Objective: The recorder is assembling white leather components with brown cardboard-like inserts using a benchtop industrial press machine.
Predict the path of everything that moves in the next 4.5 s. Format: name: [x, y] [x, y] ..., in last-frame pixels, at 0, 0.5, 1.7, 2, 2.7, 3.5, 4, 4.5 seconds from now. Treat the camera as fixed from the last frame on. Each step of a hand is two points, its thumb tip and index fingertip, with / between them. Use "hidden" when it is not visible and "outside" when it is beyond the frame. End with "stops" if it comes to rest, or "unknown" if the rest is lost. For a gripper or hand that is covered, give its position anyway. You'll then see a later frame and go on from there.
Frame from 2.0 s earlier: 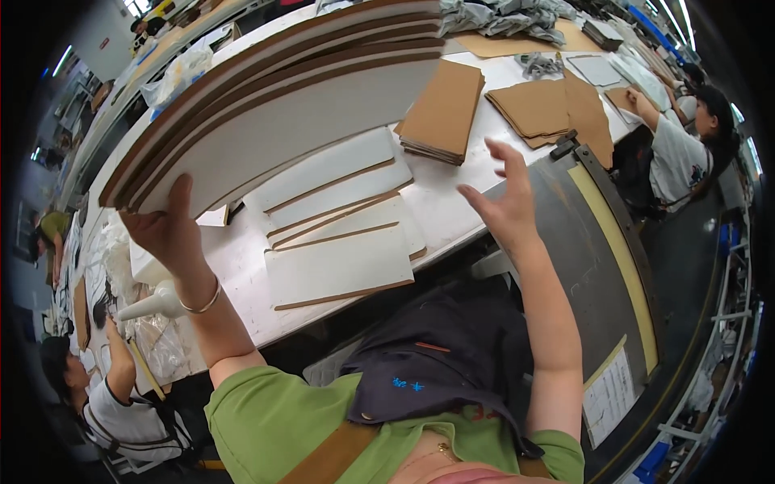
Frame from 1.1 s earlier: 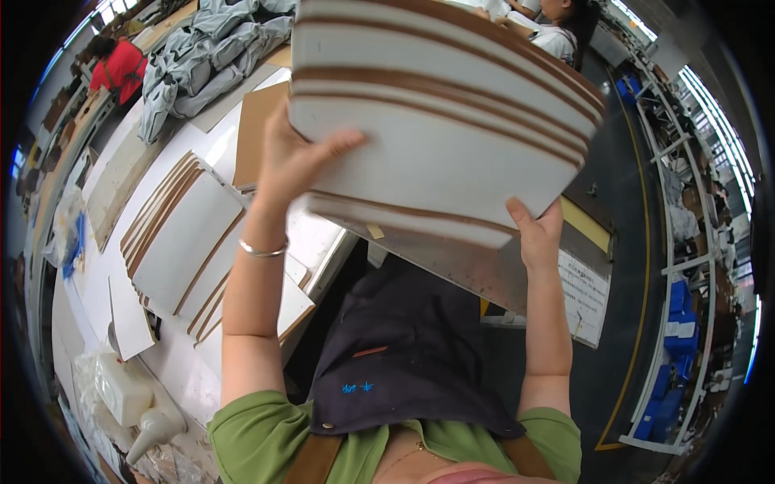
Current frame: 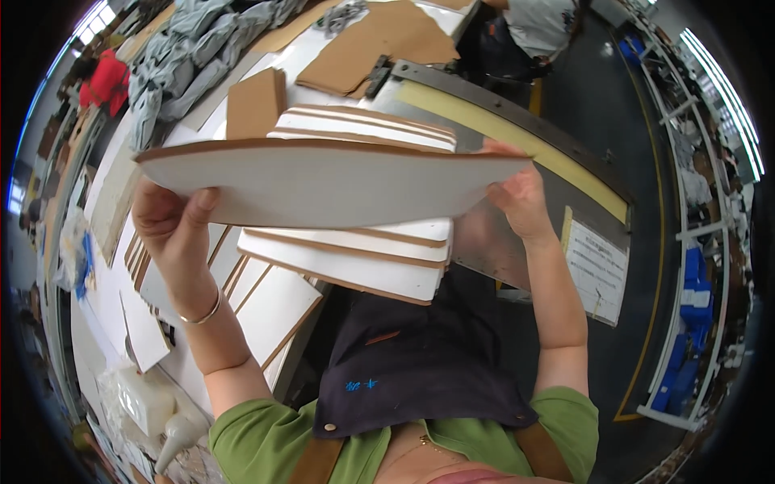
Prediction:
white and brown leather panel: [345, 184] [552, 187] [533, 179] [541, 200] [528, 180] [529, 174] [534, 213] [533, 224]
left hand: [210, 192]/[184, 161] [517, 191]/[546, 148] [512, 190]/[527, 164] [510, 203]/[529, 183] [504, 210]/[524, 179] [508, 193]/[522, 157] [508, 231]/[532, 199] [521, 221]/[531, 191]
right hand: [478, 188]/[492, 132] [589, 195]/[605, 175] [554, 196]/[556, 173] [556, 196]/[553, 171] [544, 204]/[551, 176] [552, 187]/[553, 166] [543, 206]/[553, 170] [537, 211]/[547, 189]

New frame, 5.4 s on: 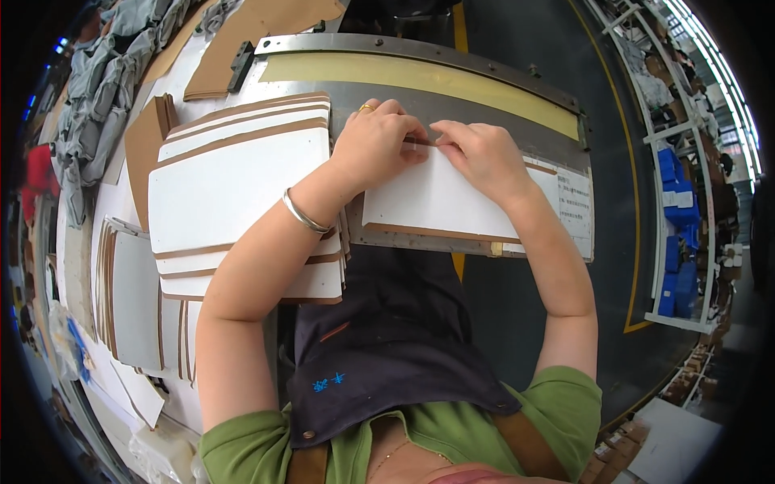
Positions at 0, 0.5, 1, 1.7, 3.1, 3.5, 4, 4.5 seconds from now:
white and brown leather panel: [451, 191] [456, 194] [458, 197] [460, 201] [545, 210] stops
white and brown leather panel: [240, 191] [240, 191] [240, 191] [240, 191] [236, 181] [263, 188] [464, 115] [451, 107]
left hand: [416, 152]/[417, 136] [414, 155]/[417, 137] [414, 154]/[419, 138] [423, 159]/[440, 148] [252, 214]/[253, 193] [263, 239]/[262, 220] [427, 140]/[438, 91] [433, 143]/[438, 93]
right hand: [443, 144]/[437, 130] [452, 145]/[445, 115] [448, 141]/[441, 129] [463, 162]/[462, 140] [306, 280]/[292, 263] [301, 140]/[299, 141] [514, 112]/[527, 82] [479, 121]/[478, 94]

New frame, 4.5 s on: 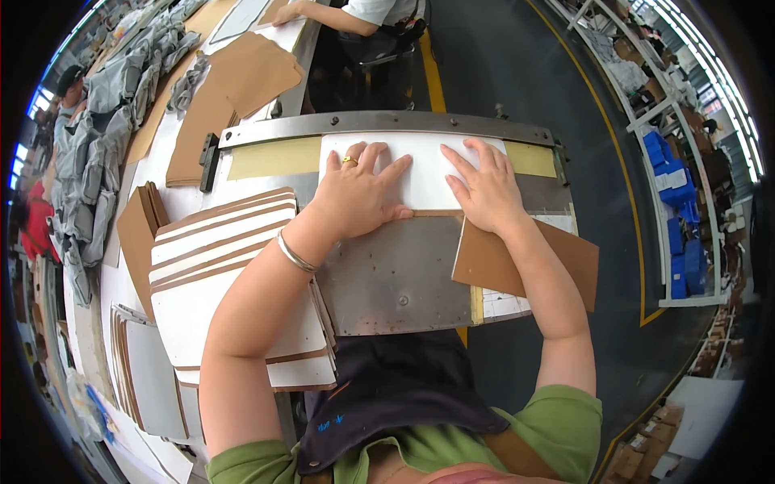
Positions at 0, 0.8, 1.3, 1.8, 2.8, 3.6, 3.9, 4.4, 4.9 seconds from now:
white and brown leather panel: [418, 173] [445, 206] [418, 180] [416, 173] [421, 106] [510, 272] [514, 298] stops
white and brown leather panel: [232, 312] [232, 312] [232, 312] [232, 312] [232, 316] [389, 171] [399, 178] [397, 175] [421, 205]
left hand: [405, 214]/[403, 159] [409, 238]/[430, 197] [411, 223]/[426, 189] [407, 208]/[424, 176] [266, 349]/[253, 304] [429, 213]/[427, 164] [414, 218]/[420, 177] [409, 214]/[419, 175] [426, 253]/[447, 222]
right hand: [450, 180]/[445, 151] [442, 181]/[459, 175] [467, 220]/[468, 213] [458, 175]/[447, 152] [539, 129]/[530, 119] [495, 243]/[497, 228] [458, 192]/[452, 166] [436, 180]/[428, 153] [427, 156]/[432, 149]

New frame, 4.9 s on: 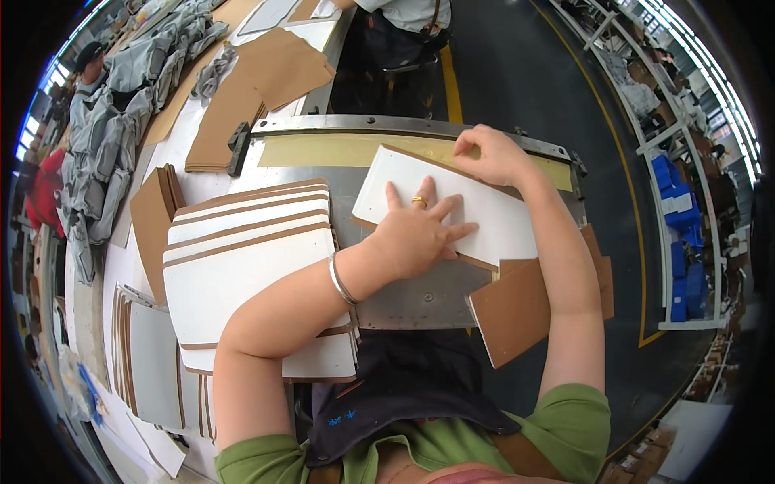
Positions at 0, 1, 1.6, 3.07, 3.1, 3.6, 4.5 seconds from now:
white and brown leather panel: [448, 208] [432, 175] [429, 174] [442, 142] [455, 110] [533, 298] [528, 305]
white and brown leather panel: [251, 290] [251, 290] [251, 290] [136, 217] [102, 209] [454, 192] [435, 178]
left hand: [449, 255]/[471, 227] [447, 215]/[444, 167] [441, 212]/[449, 175] [154, 280]/[145, 256] [113, 267]/[102, 250] [462, 241]/[470, 199] [433, 213]/[441, 173]
right hand: [455, 162]/[460, 156] [462, 193]/[461, 161] [464, 184]/[463, 153] [501, 161]/[508, 145] [528, 145]/[536, 137] [548, 322]/[552, 307] [463, 181]/[460, 154]

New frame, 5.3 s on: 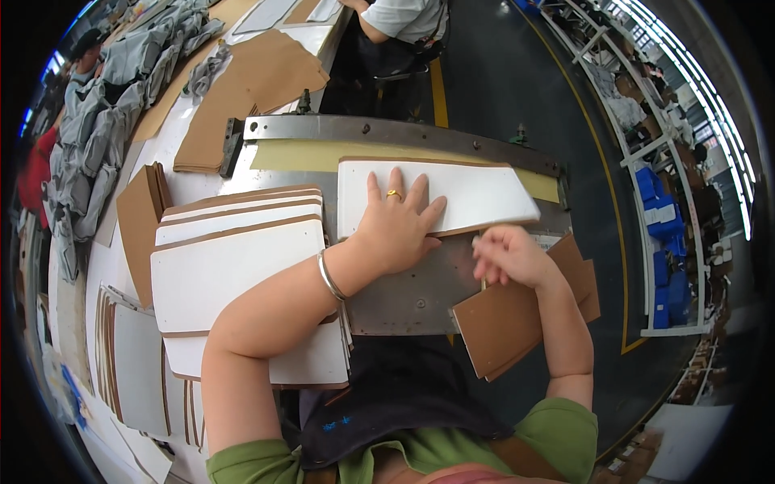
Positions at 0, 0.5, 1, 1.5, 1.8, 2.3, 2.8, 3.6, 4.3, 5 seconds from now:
white and brown leather panel: [436, 197] [418, 184] [423, 193] [423, 162] [541, 267] [518, 296] stops
white and brown leather panel: [240, 278] [240, 278] [240, 278] [242, 283] [236, 279] [350, 100] [436, 188] [435, 192] [461, 181] [432, 179]
left hand: [431, 242]/[440, 199] [423, 217]/[436, 187] [408, 245]/[418, 200] [258, 321]/[257, 276] [237, 316]/[253, 281] [288, 153]/[319, 109] [430, 231]/[440, 193] [426, 222]/[431, 181] [467, 228]/[482, 181] [429, 214]/[439, 181]
right hand: [474, 248]/[476, 258] [452, 203]/[447, 173] [440, 192]/[442, 150] [488, 156]/[488, 136] [589, 300]/[592, 290] [580, 228]/[587, 222] [455, 210]/[456, 176] [454, 200]/[450, 169] [479, 152]/[487, 150] [468, 198]/[469, 170]

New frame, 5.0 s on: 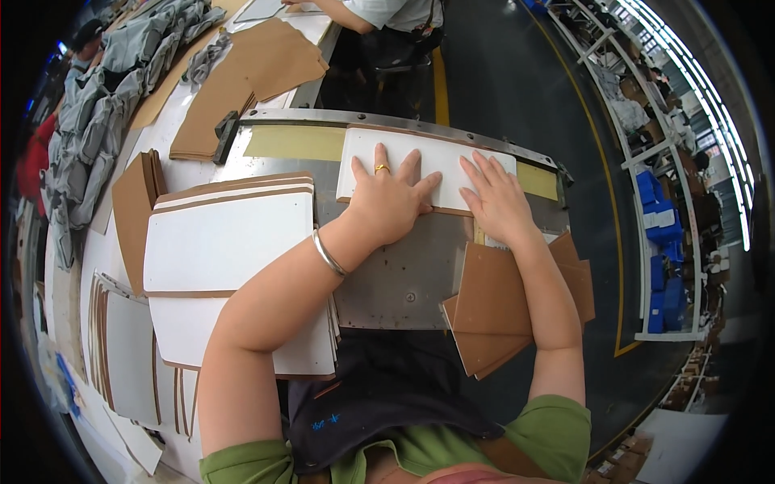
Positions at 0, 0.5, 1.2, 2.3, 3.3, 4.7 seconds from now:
white and brown leather panel: [426, 172] [432, 182] [413, 177] [419, 202] [500, 288] [500, 288]
white and brown leather panel: [230, 244] [230, 244] [230, 244] [228, 247] [413, 140] [399, 171]
white and brown leather panel: hidden hidden hidden hidden [260, 206] [239, 253]
left hand: [422, 207]/[433, 174] [411, 217]/[425, 182] [406, 210]/[419, 178] [256, 302]/[252, 246] [349, 161]/[370, 139] [163, 184]/[141, 153]
right hand: [462, 192]/[464, 163] [483, 180]/[497, 160] [455, 193]/[461, 164] [452, 199]/[448, 164] [539, 197]/[549, 186] [451, 188]/[449, 160]

